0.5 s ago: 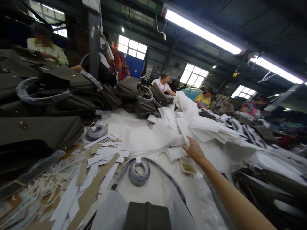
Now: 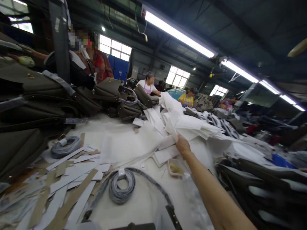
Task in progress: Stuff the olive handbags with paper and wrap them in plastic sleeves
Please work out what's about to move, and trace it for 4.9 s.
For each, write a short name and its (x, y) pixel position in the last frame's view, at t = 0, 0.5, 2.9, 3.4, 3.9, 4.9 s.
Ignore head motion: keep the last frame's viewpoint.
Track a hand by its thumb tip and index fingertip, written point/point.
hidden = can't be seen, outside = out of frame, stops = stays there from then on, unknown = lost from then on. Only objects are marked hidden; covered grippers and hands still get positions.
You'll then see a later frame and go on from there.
folded white foam pad: (172, 130) (127, 229) outside outside outside outside
right hand: (179, 142)/(177, 134) outside/(167, 219) outside/(151, 224) outside outside outside

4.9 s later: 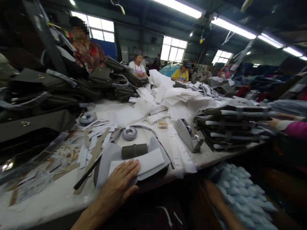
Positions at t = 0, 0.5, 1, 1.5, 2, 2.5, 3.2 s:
folded white foam pad: (137, 165) (137, 166) (138, 164) (139, 163) (138, 165) (137, 162) (130, 175)
pale blue foam roll: hidden hidden hidden (129, 195) (137, 187) (126, 188) (116, 200)
left hand: (133, 182)/(140, 166) (127, 181)/(141, 167) (128, 176)/(141, 165) (131, 176)/(142, 166) (137, 176)/(142, 165) (139, 173)/(144, 163) (129, 190)/(138, 175)

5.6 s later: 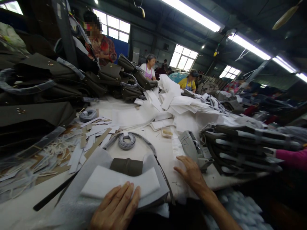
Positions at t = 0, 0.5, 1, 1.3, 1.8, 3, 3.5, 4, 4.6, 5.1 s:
olive handbag with tissue-covered flap: (122, 183) (122, 183) (122, 183) (122, 183) (122, 183) (115, 190) (107, 185) (110, 178) (119, 182) (117, 181)
folded white foam pad: (121, 185) (125, 189) (125, 190) (122, 191) (124, 192) (102, 184) (101, 182) (109, 176) (123, 181) (119, 182)
pale blue foam roll: (130, 216) (130, 216) (130, 216) (130, 216) (130, 216) outside (62, 226) (99, 210) (99, 216) (99, 216)
translucent plastic strip: (178, 166) (179, 177) outside (152, 221) (149, 189) (125, 181) (125, 175) (137, 167) (144, 187) (144, 192)
left hand: (128, 207)/(141, 191) (133, 212)/(145, 194) (134, 213)/(143, 195) (133, 212)/(143, 195) (136, 212)/(149, 199) (103, 213)/(119, 196) (101, 206)/(115, 197) (115, 194)/(132, 181) (131, 204)/(144, 189) (127, 205)/(141, 190)
right hand: (176, 164)/(177, 162) (182, 167)/(179, 163) (187, 199)/(182, 199) (153, 187)/(156, 186) (148, 166)/(146, 158) (157, 162)/(154, 158) unknown

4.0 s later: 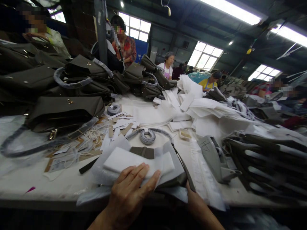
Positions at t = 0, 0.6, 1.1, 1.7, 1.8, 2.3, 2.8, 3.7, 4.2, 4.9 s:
olive handbag with tissue-covered flap: (139, 167) (143, 173) stops
folded white foam pad: (139, 165) (147, 173) (144, 174) (144, 172) (144, 172) (144, 172) (144, 173) (144, 173) (145, 173) (146, 172)
translucent plastic strip: (159, 163) (166, 184) (166, 188) (168, 185) (165, 187) (161, 186) (164, 191) (167, 194) (165, 196) (170, 216)
left hand: (145, 183)/(159, 174) (155, 195)/(167, 185) (152, 196)/(164, 185) (153, 194)/(164, 183) (153, 194)/(164, 183) (152, 195)/(162, 183) (153, 197)/(163, 186) (157, 202)/(164, 186) (156, 201)/(167, 191) (156, 195)/(167, 189)
right hand: (167, 185)/(165, 185) outside (172, 198)/(162, 185) (166, 181)/(166, 184) (159, 156)/(156, 156) (159, 158)/(162, 162) (162, 177)/(164, 178) (171, 199)/(163, 190) (186, 229)/(176, 219) (178, 227)/(168, 218)

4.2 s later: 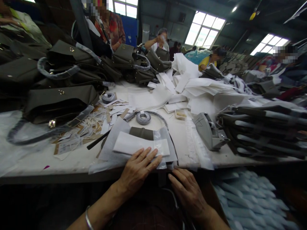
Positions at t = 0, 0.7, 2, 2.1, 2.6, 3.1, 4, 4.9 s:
translucent plastic strip: (162, 163) (165, 175) (158, 149) (158, 146) (159, 146) (158, 145) (161, 144) (158, 144)
piece of clear tape: hidden hidden hidden hidden hidden hidden (230, 135) (160, 148)
left hand: (152, 165)/(162, 158) (152, 161)/(162, 156) (158, 158)/(158, 160) (157, 157)/(157, 161) (158, 160)/(160, 156) (160, 160)/(162, 153) (158, 159)/(163, 153) (159, 162)/(162, 154)
right hand: (179, 183)/(170, 177) (172, 181)/(163, 176) (158, 152)/(158, 157) (157, 150)/(158, 156) (158, 149)/(159, 149) (194, 126)/(194, 126) (235, 132)/(234, 135) (168, 151)/(167, 155)

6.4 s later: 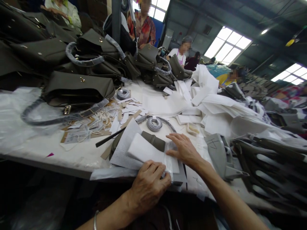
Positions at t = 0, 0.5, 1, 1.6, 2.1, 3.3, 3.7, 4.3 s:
olive handbag with tissue-covered flap: (148, 155) (148, 155) (147, 156) (172, 161) (175, 162) stops
folded white foam pad: (153, 155) (151, 155) (148, 155) (178, 163) (179, 165) (181, 163) stops
pale blue foam roll: (133, 174) (133, 174) (149, 178) (167, 183) hidden (166, 193) (170, 186) (166, 179)
translucent plastic strip: (169, 160) (169, 164) (174, 161) (200, 169) (199, 166) stops
left hand: (168, 180)/(169, 177) (169, 182)/(168, 176) (132, 162)/(138, 148) (154, 173)/(162, 159) (149, 179)/(161, 161) (149, 139)/(150, 126) (152, 192)/(164, 182) (149, 179)/(153, 177)
right hand: (170, 149)/(168, 135) (165, 154)/(163, 156) (157, 173)/(154, 159) (172, 174)/(162, 156) (164, 175)/(160, 156) (165, 171)/(162, 154) (168, 170)/(162, 156) (165, 169)/(162, 155)

